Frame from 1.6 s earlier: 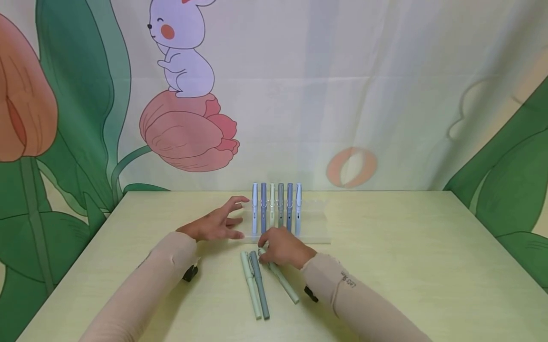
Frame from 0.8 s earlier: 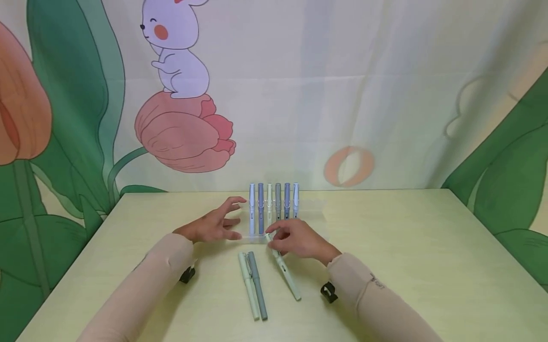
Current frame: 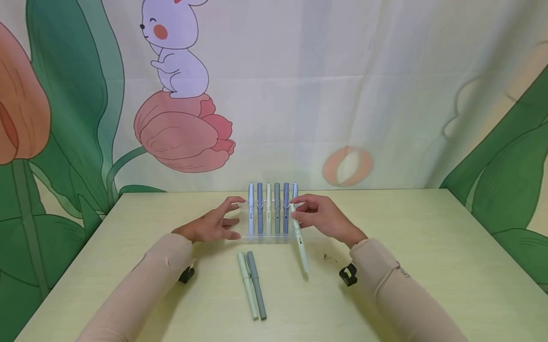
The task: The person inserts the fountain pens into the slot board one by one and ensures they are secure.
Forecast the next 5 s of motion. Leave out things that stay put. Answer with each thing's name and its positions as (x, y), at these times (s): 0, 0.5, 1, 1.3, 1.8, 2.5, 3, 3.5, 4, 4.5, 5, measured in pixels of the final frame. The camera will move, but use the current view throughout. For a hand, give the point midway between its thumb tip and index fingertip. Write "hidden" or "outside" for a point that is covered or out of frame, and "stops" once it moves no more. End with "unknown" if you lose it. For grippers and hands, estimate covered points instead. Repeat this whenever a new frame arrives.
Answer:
pale green fountain pen: (300, 239) (307, 219) (308, 208) (307, 203) (306, 202) (304, 207) stops
right hand: (290, 207) (301, 191) (303, 182) (302, 178) (302, 178) (300, 186) (300, 186) (305, 184) (317, 192) (318, 206) (318, 211)

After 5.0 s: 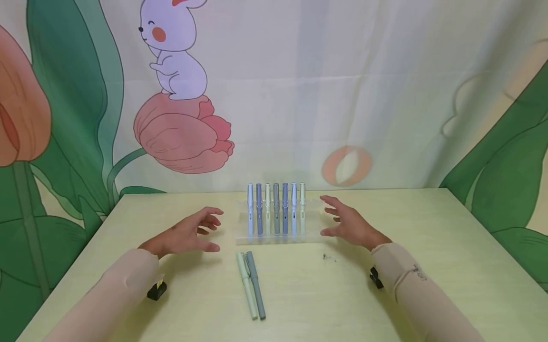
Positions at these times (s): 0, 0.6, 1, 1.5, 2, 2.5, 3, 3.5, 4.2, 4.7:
pale green fountain pen: (247, 286) (247, 286) (247, 286) (247, 286) (247, 286) (246, 287) (228, 291) (230, 289) (224, 291) (226, 286)
left hand: (227, 225) (234, 231) (237, 237) (242, 241) (242, 249) (245, 254) (238, 253) (238, 253) (239, 253) (238, 247)

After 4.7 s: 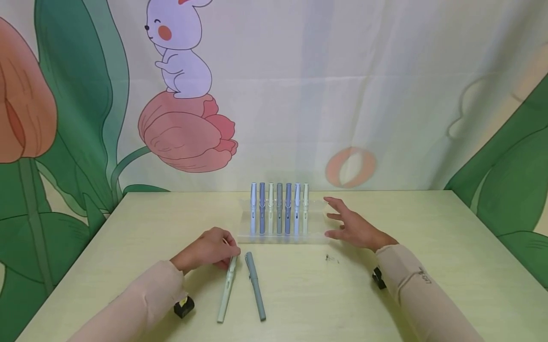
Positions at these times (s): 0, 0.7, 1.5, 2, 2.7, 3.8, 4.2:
pale green fountain pen: (228, 286) (226, 266) (232, 241) (238, 226) (253, 215) (245, 204) (244, 202)
left hand: (240, 246) (237, 229) (238, 206) (243, 194) (254, 185) (247, 178) (246, 177)

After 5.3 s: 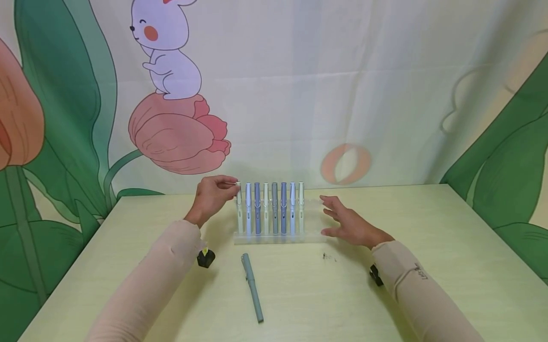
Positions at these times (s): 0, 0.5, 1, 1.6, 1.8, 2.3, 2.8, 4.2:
left hand: (242, 183) (242, 184) (242, 184) (238, 184) (234, 183) (232, 193) (239, 213) (249, 253)

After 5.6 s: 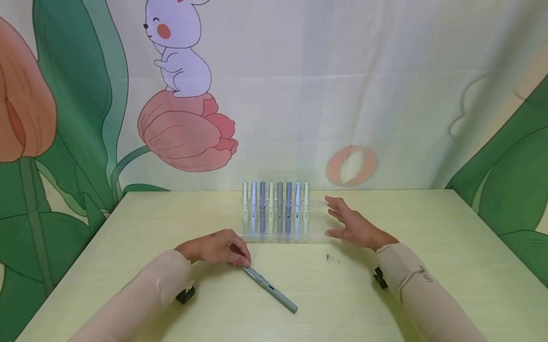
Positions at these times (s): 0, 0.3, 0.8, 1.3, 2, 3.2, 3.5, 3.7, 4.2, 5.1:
gray-blue fountain pen: (269, 288) (271, 288) (277, 284) (276, 269) (282, 252) (306, 226) (309, 218) (311, 214) (315, 207) (317, 204)
left hand: (250, 259) (250, 261) (256, 255) (269, 234) (282, 218) (304, 195) (307, 189) (310, 186) (312, 180) (317, 180)

